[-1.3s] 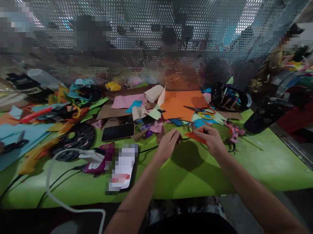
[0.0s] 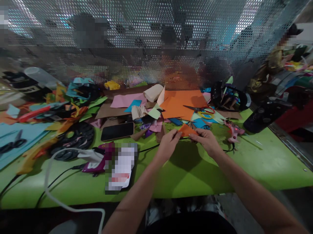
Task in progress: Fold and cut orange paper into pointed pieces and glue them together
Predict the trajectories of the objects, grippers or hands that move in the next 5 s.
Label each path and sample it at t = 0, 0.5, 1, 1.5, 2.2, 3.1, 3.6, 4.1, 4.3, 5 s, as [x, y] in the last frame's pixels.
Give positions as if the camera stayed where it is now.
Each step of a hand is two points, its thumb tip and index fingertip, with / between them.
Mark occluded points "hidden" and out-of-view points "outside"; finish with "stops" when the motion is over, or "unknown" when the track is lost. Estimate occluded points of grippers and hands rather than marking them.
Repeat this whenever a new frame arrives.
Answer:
small folded orange paper piece: [186, 131] [184, 129] [188, 135] [189, 136] [187, 135] [182, 134] [174, 129] [172, 129] [173, 129] [177, 131]
scissors with red and yellow handles: [201, 110] [201, 110] [201, 110] [201, 110] [201, 110] [201, 110] [201, 110] [205, 105] [204, 118] [195, 145]
left hand: [181, 132]/[176, 140] [180, 131]/[176, 138] [179, 128]/[181, 138] [181, 133]/[181, 136] [182, 134]/[181, 138] [180, 132]/[180, 135] [173, 127]/[172, 127] [171, 125]/[170, 126] [171, 126]/[171, 127] [175, 129]/[173, 130]
right hand: [189, 134]/[192, 139] [192, 130]/[194, 136] [190, 134]/[190, 133] [194, 130]/[194, 131] [197, 126]/[192, 128] [189, 133]/[190, 138] [207, 112]/[203, 108] [207, 112]/[203, 105] [201, 124]/[198, 116] [191, 151]/[190, 144]

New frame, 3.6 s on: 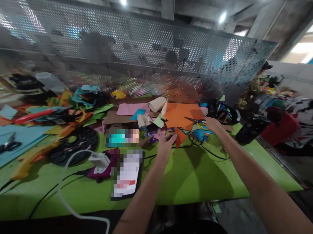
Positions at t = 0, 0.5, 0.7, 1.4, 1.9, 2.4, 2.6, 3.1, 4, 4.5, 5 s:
small folded orange paper piece: [179, 136] [180, 136] [181, 135] [184, 137] [185, 139] [185, 139] [185, 139] [186, 141] [184, 139] [182, 137] [188, 138]
scissors with red and yellow handles: [200, 122] [204, 117] [205, 128] [201, 150] [201, 150] [201, 149] [201, 149] [200, 149] [205, 128] [200, 121] [204, 124]
left hand: [180, 134]/[178, 135] [178, 133]/[176, 133] [179, 134]/[177, 134] [182, 136]/[179, 137] [183, 137]/[180, 139] [182, 137]/[179, 139] [182, 137]/[179, 138] [184, 139]/[181, 140] [182, 135]/[180, 138] [180, 134]/[178, 135] [183, 138]/[183, 141]
right hand: [206, 123]/[202, 120] [206, 123]/[202, 117] [203, 133]/[200, 126] [198, 155]/[194, 150] [197, 156]/[193, 151] [195, 156]/[194, 152] [195, 156]/[194, 153] [196, 156]/[193, 152] [201, 131]/[202, 127] [197, 124]/[195, 123] unknown

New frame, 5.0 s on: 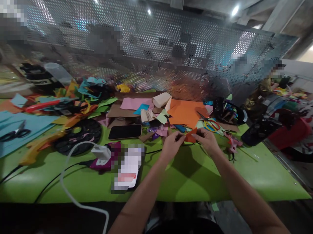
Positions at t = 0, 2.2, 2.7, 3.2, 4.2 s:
small folded orange paper piece: [191, 136] [164, 135] stops
large orange paper sheet: [186, 112] [186, 112] [186, 112] [185, 110] [192, 137]

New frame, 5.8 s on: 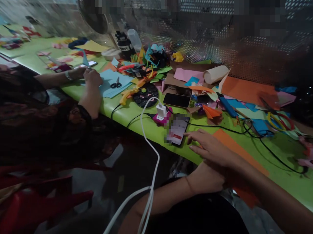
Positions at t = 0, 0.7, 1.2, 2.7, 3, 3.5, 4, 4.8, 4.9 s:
large orange paper sheet: [238, 164] [229, 158] [226, 149] [235, 149] [235, 149] stops
left hand: [232, 180]/[234, 170] [230, 174]/[240, 168] [232, 160]/[229, 161] [225, 159]/[222, 159] [226, 157]/[221, 160] [224, 155]/[220, 157] [226, 153]/[222, 153] [224, 152]/[220, 152] [224, 152]/[221, 152]
right hand: [190, 146]/[188, 146] [258, 160]/[249, 150] [269, 179]/[269, 159] [265, 180]/[268, 164] [268, 175]/[268, 163] [262, 178]/[259, 164] [256, 183]/[251, 167] stops

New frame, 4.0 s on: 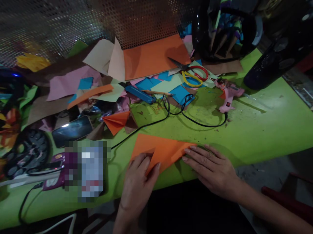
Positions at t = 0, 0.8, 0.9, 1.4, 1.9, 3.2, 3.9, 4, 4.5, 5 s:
large orange paper sheet: [158, 152] [158, 151] [158, 152] [160, 152] [160, 153] [157, 153] [152, 154] [152, 154] [153, 154] [153, 158]
left hand: [157, 162]/[156, 162] [156, 161]/[155, 161] [156, 160]/[155, 161] [155, 160]/[152, 166] [154, 161]/[152, 165] [156, 162]/[160, 147] [178, 177]/[175, 158] [177, 177]/[173, 159] [176, 182]/[173, 161] [149, 199]/[150, 181]
right hand: [197, 168]/[184, 159] [197, 169]/[184, 159] [197, 170]/[183, 158] [195, 167]/[182, 156] [195, 166]/[182, 155] [192, 165]/[181, 154] [191, 172]/[178, 159] [185, 180]/[171, 167] [199, 166]/[189, 152] [198, 164]/[189, 152]

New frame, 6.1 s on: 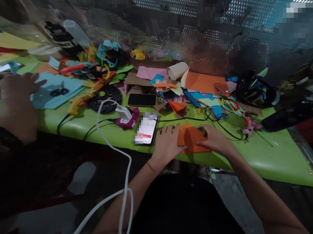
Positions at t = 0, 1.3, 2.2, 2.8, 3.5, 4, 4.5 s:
large orange paper sheet: [191, 138] [194, 139] [201, 125] [200, 129] [205, 133] [198, 136] [216, 133]
left hand: [185, 147]/[179, 125] [188, 144]/[186, 121] [186, 126]/[185, 126] [183, 125]/[183, 127] [183, 127]/[182, 125] [184, 124]/[184, 118] [201, 148]/[210, 138]
right hand: [197, 141]/[198, 130] [197, 143]/[196, 129] [207, 128]/[207, 120] [209, 129]/[208, 127] [213, 129]/[211, 123] [205, 140]/[204, 136] [214, 147]/[215, 141]

